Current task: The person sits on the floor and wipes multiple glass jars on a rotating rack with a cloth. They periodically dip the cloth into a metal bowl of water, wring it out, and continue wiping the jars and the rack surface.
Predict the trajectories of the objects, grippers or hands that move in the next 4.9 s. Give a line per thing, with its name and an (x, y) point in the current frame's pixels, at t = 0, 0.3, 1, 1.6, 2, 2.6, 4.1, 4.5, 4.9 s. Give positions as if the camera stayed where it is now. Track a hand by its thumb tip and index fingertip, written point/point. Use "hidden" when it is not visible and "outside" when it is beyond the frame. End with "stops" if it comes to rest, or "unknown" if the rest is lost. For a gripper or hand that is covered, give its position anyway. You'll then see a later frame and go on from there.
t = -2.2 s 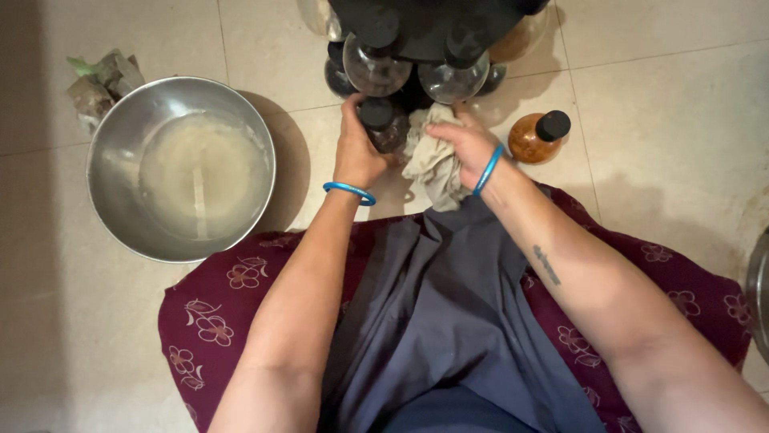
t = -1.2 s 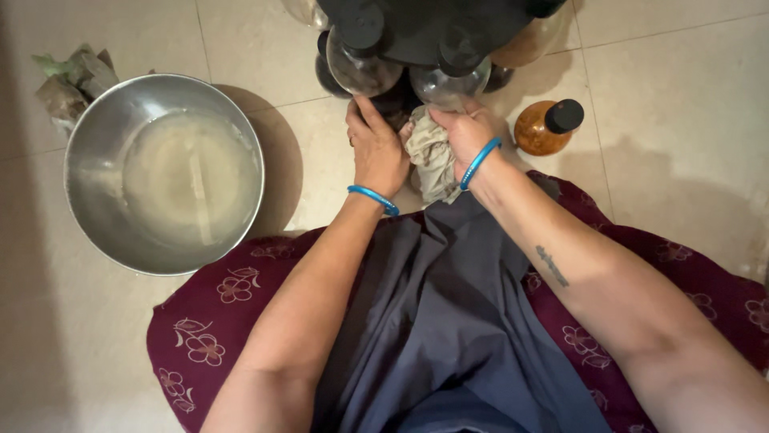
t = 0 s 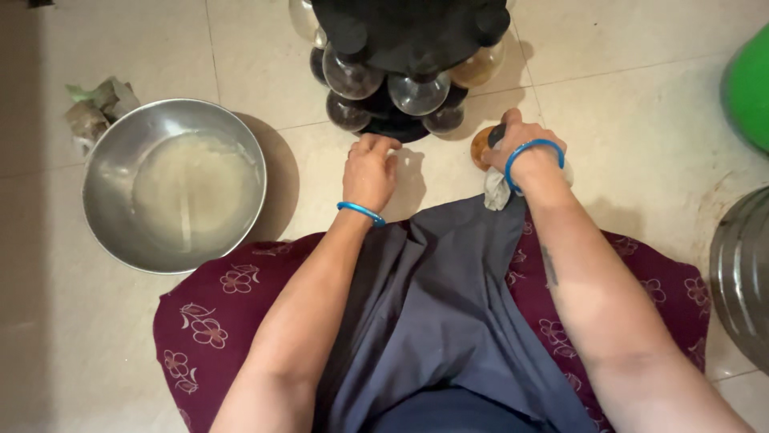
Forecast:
beige wiping cloth: (496, 189) (453, 200) (427, 174) (418, 183) (416, 179) (453, 177) (439, 182) (484, 179) (504, 161)
round jar of orange spice: (488, 146) (420, 168) (394, 132) (395, 121) (380, 115) (333, 104) stops
round dark jar with black cap: (443, 118) (443, 118) (443, 118) (443, 118) (443, 118) (443, 118) (384, 126) (401, 131) (390, 166)
left hand: (392, 159)/(397, 146) (417, 199)/(414, 142) (410, 174)/(365, 111) (383, 165)/(368, 118) (394, 174)/(388, 118) (345, 151)/(337, 102) (383, 158)/(382, 117) (401, 157)/(393, 120) (385, 155)/(364, 123)
right hand: (490, 158)/(512, 123) (435, 175)/(441, 137) (433, 116)/(421, 128) (424, 127)/(415, 134) (420, 135)/(413, 133) (443, 135)/(454, 117) (411, 149)/(437, 132) (467, 152)/(494, 119) (499, 96)/(509, 95)

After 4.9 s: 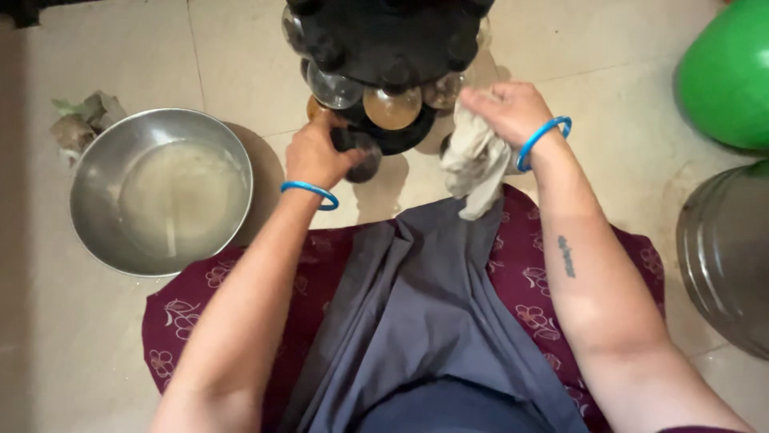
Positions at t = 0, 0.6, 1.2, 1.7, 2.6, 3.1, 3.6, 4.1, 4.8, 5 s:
beige wiping cloth: (475, 159) (370, 133) (401, 160) (446, 176) (417, 175) (357, 133) (417, 165) (463, 148) (433, 154) (415, 161)
round dark jar with black cap: (359, 156) (367, 159) (378, 164) (415, 162) (346, 121) (314, 109) (375, 129) (342, 162) (325, 173) (303, 173)
round dark jar with black cap: (449, 147) (449, 147) (449, 147) (449, 147) (449, 147) (449, 147) (449, 147) (449, 147) (442, 164) (418, 188)
left hand: (362, 154)/(341, 123) (354, 140)/(346, 131) (374, 167)/(378, 126) (398, 179)/(391, 127) (380, 143)/(335, 46) (354, 132)/(328, 86) (395, 163)/(369, 85) (363, 187)/(364, 144) (327, 171)/(332, 154) (383, 201)/(381, 157)
right hand: (467, 97)/(477, 97) (357, 169)/(348, 131) (411, 111)/(405, 102) (429, 108)/(404, 109) (419, 128)/(392, 146) (353, 186)/(362, 107) (425, 110)/(384, 114) (457, 141)/(477, 150) (443, 165)/(448, 123) (427, 176)/(431, 139)

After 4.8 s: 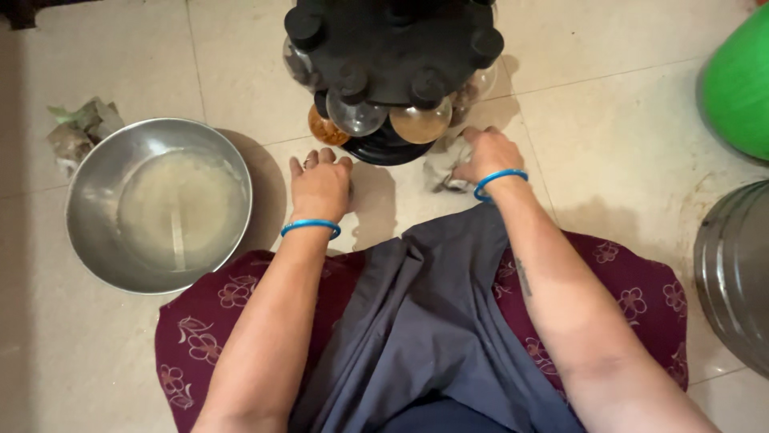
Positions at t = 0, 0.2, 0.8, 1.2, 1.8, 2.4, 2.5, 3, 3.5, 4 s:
beige wiping cloth: (448, 166) (431, 175) (508, 119) (431, 153) (433, 184) (435, 236) (429, 231) (423, 223) (426, 189) (409, 187)
round dark jar with black cap: (344, 190) (325, 193) stops
round dark jar with black cap: (458, 178) (434, 204) (393, 167) (398, 178) (403, 178) (426, 198) (416, 179) (394, 167) (368, 203) (365, 227)
left hand: (342, 183)/(346, 166) (399, 215)/(397, 170) (349, 141)/(400, 136) (372, 142)/(410, 141) (375, 139)/(403, 148) (435, 173)/(422, 148) (413, 153)/(405, 131) (428, 177)/(391, 133) (377, 207)/(360, 178) (315, 130)/(316, 126)
right hand: (458, 178)/(463, 135) (443, 190)/(448, 152) (503, 127)/(520, 87) (431, 159)/(440, 132) (426, 166)/(441, 140) (446, 143)/(412, 154) (447, 138)/(402, 150) (421, 158)/(401, 169) (425, 178)/(429, 148) (398, 188)/(409, 143)

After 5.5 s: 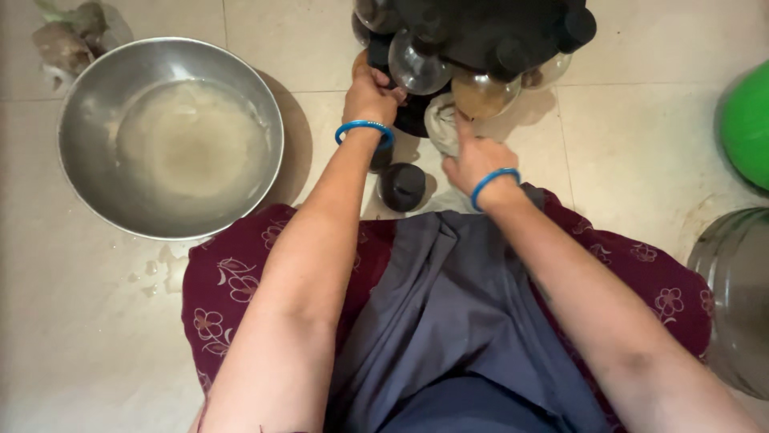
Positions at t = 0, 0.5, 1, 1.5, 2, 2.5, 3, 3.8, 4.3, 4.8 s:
beige wiping cloth: (443, 130) (430, 174) (435, 149) (415, 137) (422, 162) (423, 156) (453, 173) (437, 167) (427, 156) (478, 172)
left hand: (402, 91)/(382, 85) (401, 91)/(382, 84) (396, 85)/(375, 73) (404, 96)/(375, 69) (399, 94)/(359, 59) (397, 95)/(368, 46) (400, 94)/(368, 43) (393, 94)/(362, 47) (401, 90)/(363, 37) (376, 161)/(355, 103)
right hand: (449, 163)/(463, 115) (443, 191)/(435, 149) (444, 148)/(466, 123) (435, 149)/(416, 127) (402, 123)/(393, 104) (430, 144)/(419, 132) (468, 147)/(452, 127) (445, 149)/(433, 136) (437, 151)/(427, 137) (474, 154)/(487, 160)

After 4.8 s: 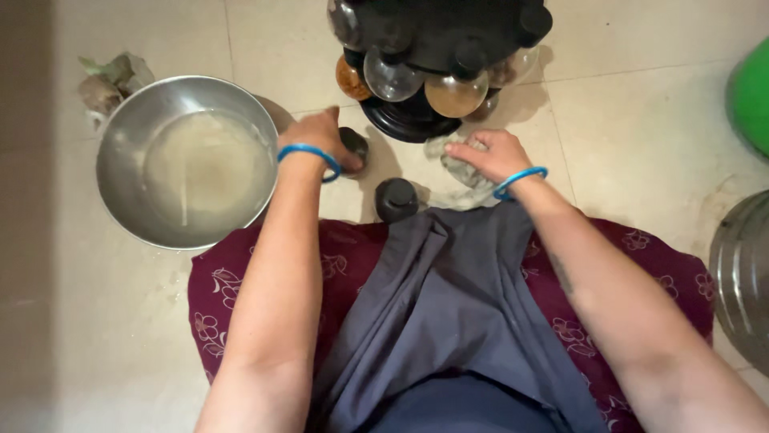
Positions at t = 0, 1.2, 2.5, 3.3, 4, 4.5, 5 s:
beige wiping cloth: (463, 172) (462, 190) (433, 168) (439, 193) (448, 186) (458, 187) (437, 177)
round dark jar with black cap: (348, 150) (396, 107) (410, 100) (400, 99) (376, 93) stops
round dark jar with black cap: (396, 200) (396, 200) (396, 200) (396, 200) (403, 191) (404, 154) (396, 138)
left hand: (356, 170)/(334, 120) (385, 151)/(371, 110) (402, 136)/(378, 115) (395, 132)/(360, 98) (415, 186)/(400, 161) (419, 167)/(392, 132) (426, 143)/(385, 127)
right hand: (455, 154)/(472, 159) (452, 187)/(437, 179) (431, 123)/(429, 117) (417, 176)/(418, 157) (437, 145)/(429, 145) (441, 159)/(450, 140) (446, 132)/(432, 138)

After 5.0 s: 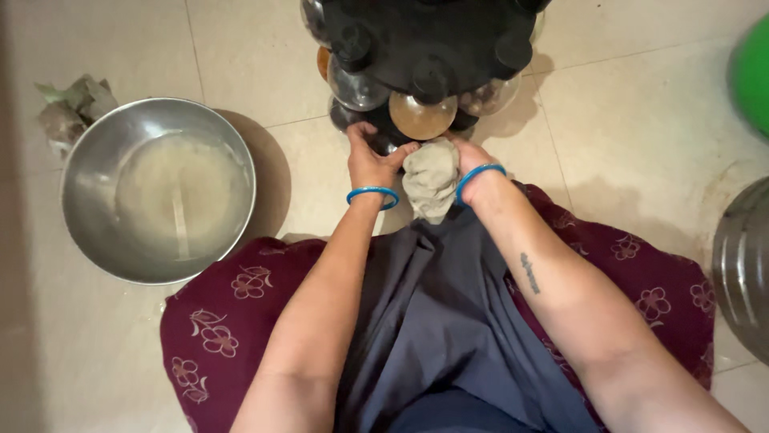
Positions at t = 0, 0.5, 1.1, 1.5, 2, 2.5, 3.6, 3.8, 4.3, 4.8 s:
beige wiping cloth: (430, 178) (417, 184) (417, 184) (489, 152) (454, 134) (494, 150) (474, 143) (440, 157) (468, 146) (458, 158)
black rotating spice rack: (423, 53) (423, 53) (423, 53) (423, 53) (448, 38) (445, 50) (427, 53) stops
left hand: (415, 145)/(371, 130) (412, 146)/(368, 129) (412, 141)/(367, 120) (390, 141)/(355, 124) (419, 142)/(371, 111) (397, 135)/(372, 105) (421, 139)/(378, 101) (417, 130)/(363, 92) (422, 145)/(356, 101) (416, 141)/(354, 99)
right hand: (438, 129)/(424, 136) (435, 139)/(428, 136) (434, 138)/(424, 142) (534, 113)/(509, 110) (445, 155)/(462, 129) (509, 119)/(510, 105) (464, 147)/(478, 135) (434, 173)/(436, 160) (476, 130)/(493, 117) (469, 148)/(481, 138)

